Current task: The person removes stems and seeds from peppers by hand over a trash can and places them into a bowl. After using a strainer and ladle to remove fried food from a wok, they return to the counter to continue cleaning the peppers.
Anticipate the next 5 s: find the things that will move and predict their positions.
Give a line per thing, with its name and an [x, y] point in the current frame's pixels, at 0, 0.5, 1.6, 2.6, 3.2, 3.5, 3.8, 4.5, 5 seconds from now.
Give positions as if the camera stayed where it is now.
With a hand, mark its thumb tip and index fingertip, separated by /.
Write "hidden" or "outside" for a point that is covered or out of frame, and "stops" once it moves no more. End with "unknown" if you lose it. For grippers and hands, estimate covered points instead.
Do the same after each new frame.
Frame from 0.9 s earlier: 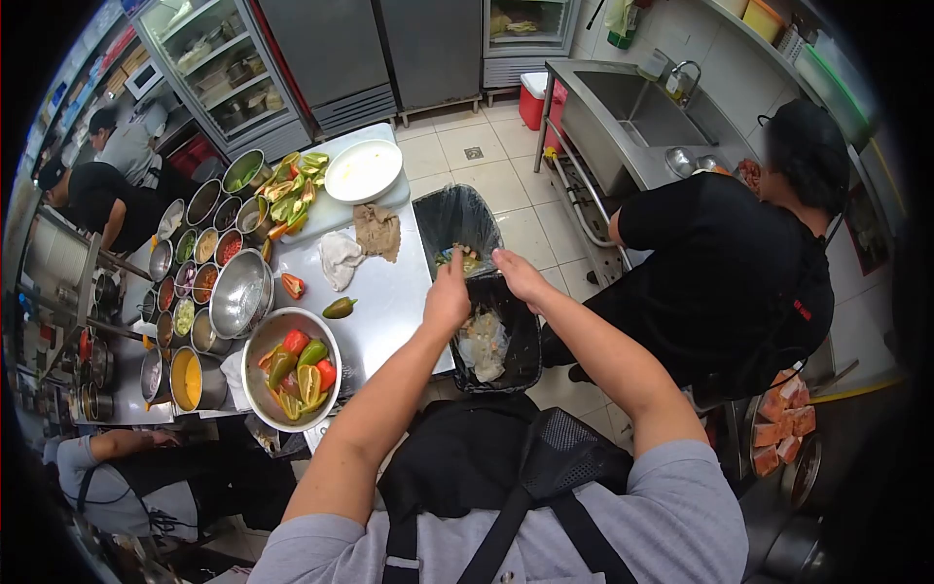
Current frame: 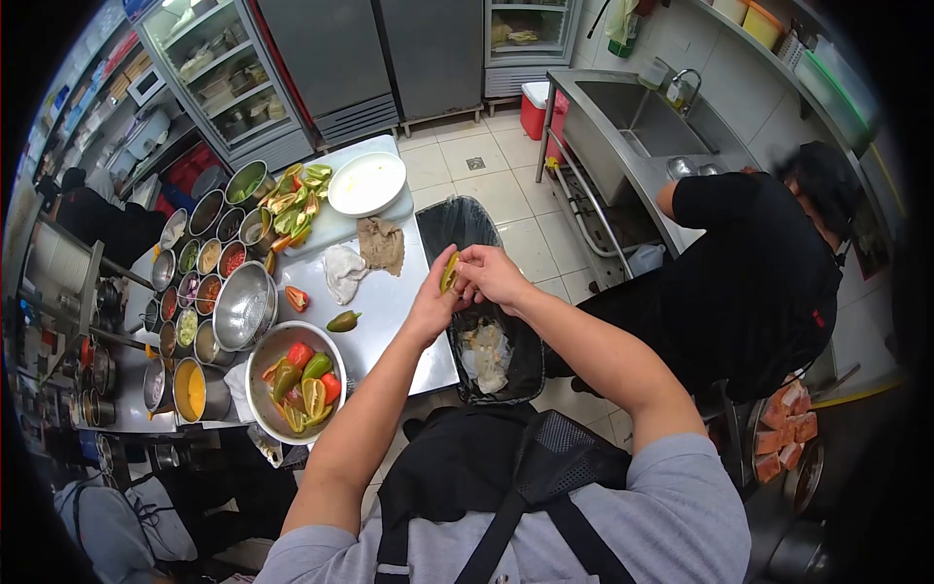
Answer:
yellow-green pepper half: [450, 272] [458, 271] [310, 361] stops
red pepper half: [296, 298] [296, 298] hidden [398, 287] hidden hidden hidden [447, 296] [435, 266]
left hand: [459, 284]/[450, 245] [452, 289]/[452, 245] [300, 292]/[304, 274] [399, 253]/[426, 261] [448, 269]/[467, 283] [447, 274]/[459, 292] [458, 279]/[460, 304] [438, 270]/[463, 273] [417, 255]/[438, 249]
right hand: [457, 262]/[456, 266] [455, 268]/[457, 273] [500, 306]/[491, 300] [423, 285]/[431, 252] [456, 279]/[467, 270] [458, 283]/[468, 278] [468, 286]/[475, 285] [450, 287]/[457, 282] [441, 295]/[445, 292]

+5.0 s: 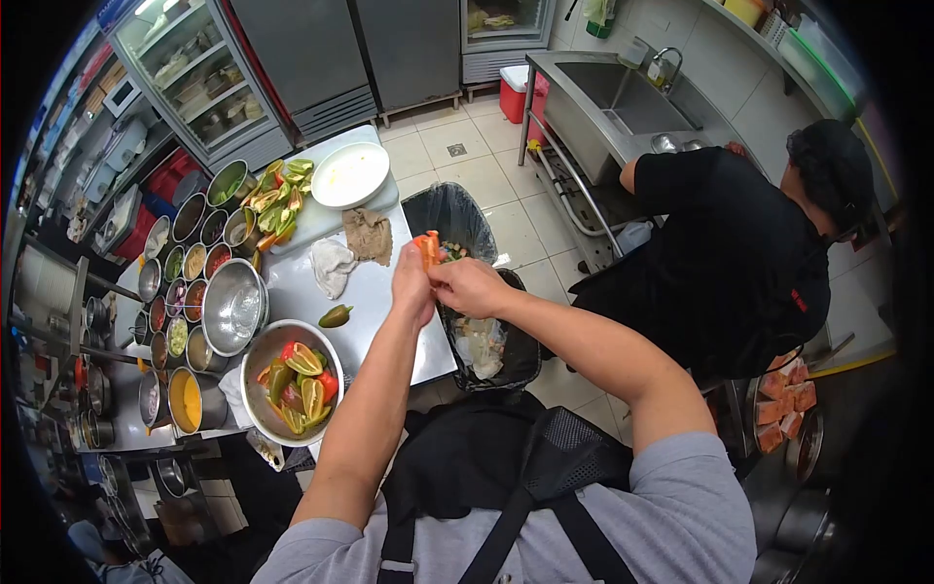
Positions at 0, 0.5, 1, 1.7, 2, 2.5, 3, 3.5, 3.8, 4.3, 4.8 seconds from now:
red pepper half: [428, 251] [436, 267] [428, 258] [414, 270] [306, 319] [301, 340] [297, 359] [293, 375] stops
olive-green pepper half: [334, 317] [334, 317] [334, 317] [334, 317] [334, 317] [334, 317] [358, 293] [405, 308] [417, 306] [434, 302] [447, 260]
left hand: [407, 242]/[428, 235] [419, 238]/[437, 252] [411, 238]/[427, 238] [389, 247]/[408, 244] [294, 310]/[298, 297] [322, 304]/[321, 287] [366, 303]/[359, 288] [395, 274]/[419, 277] [407, 277]/[434, 287] [434, 277]/[435, 296] [450, 263]/[451, 247]
right hand: [435, 280]/[438, 277] [452, 260]/[455, 250] [468, 257]/[475, 251] [446, 280]/[457, 272] [483, 294]/[491, 287] [477, 303]/[480, 295] [452, 298]/[451, 284] [410, 289]/[416, 273] [419, 284]/[428, 276] [449, 286]/[449, 279] [452, 259]/[451, 263]

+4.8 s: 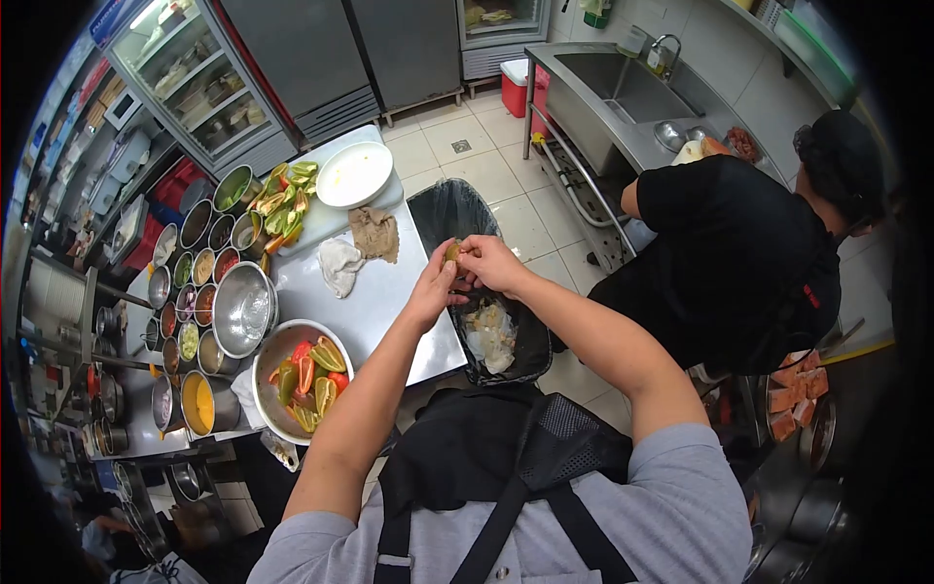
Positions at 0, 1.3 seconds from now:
right hand: [457, 252]/[457, 256] [477, 250]/[481, 251]

